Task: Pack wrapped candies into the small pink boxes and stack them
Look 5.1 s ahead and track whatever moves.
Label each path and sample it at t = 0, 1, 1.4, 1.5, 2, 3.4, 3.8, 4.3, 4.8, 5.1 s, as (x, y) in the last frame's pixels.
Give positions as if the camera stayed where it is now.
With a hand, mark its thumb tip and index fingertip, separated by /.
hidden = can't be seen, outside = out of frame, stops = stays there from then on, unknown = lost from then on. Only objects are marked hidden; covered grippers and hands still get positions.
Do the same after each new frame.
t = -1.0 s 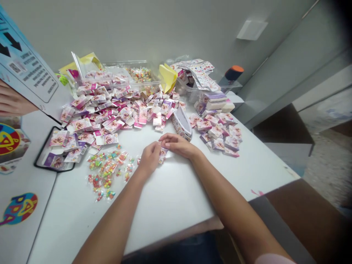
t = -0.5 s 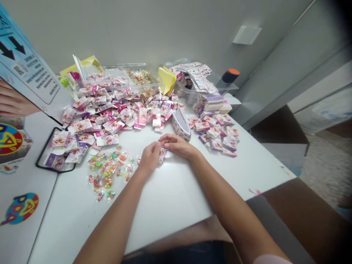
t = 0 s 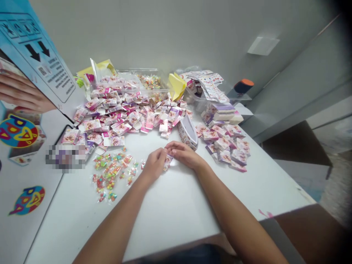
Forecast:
small pink printed box: (168, 161) (161, 159) (163, 159) (164, 161) (191, 140) hidden hidden hidden hidden hidden
small flat printed box: hidden hidden hidden hidden hidden hidden hidden hidden (196, 158) (172, 157)
left hand: (166, 149)/(167, 159) (158, 145)/(163, 154) (160, 146)/(163, 153) (160, 146)/(164, 150) (173, 154)/(172, 161) (175, 158)/(173, 166) (173, 155)/(171, 166) (178, 156)/(175, 166) (185, 166)/(188, 159) (163, 145)/(171, 152)
right hand: (171, 152)/(167, 149) (163, 152)/(156, 149) (165, 155)/(158, 150) (166, 156)/(159, 151) (199, 135)/(197, 132) (165, 210)/(158, 203) (185, 125)/(188, 125) (199, 146)/(199, 137) (202, 154)/(204, 141) (183, 158)/(173, 157)

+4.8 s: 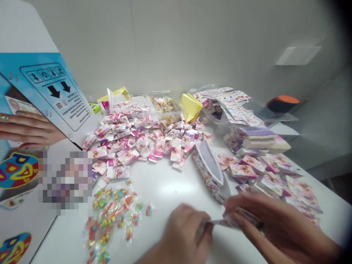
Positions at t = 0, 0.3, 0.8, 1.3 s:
small flat printed box: (225, 222) (186, 214) (182, 211) (175, 208)
left hand: (208, 229)/(212, 216) (173, 190)/(186, 199) (176, 195)/(180, 201) (165, 194)/(166, 190)
right hand: (237, 220)/(238, 199) (204, 222)/(187, 222) (178, 208)/(177, 211) (185, 203)/(182, 205)

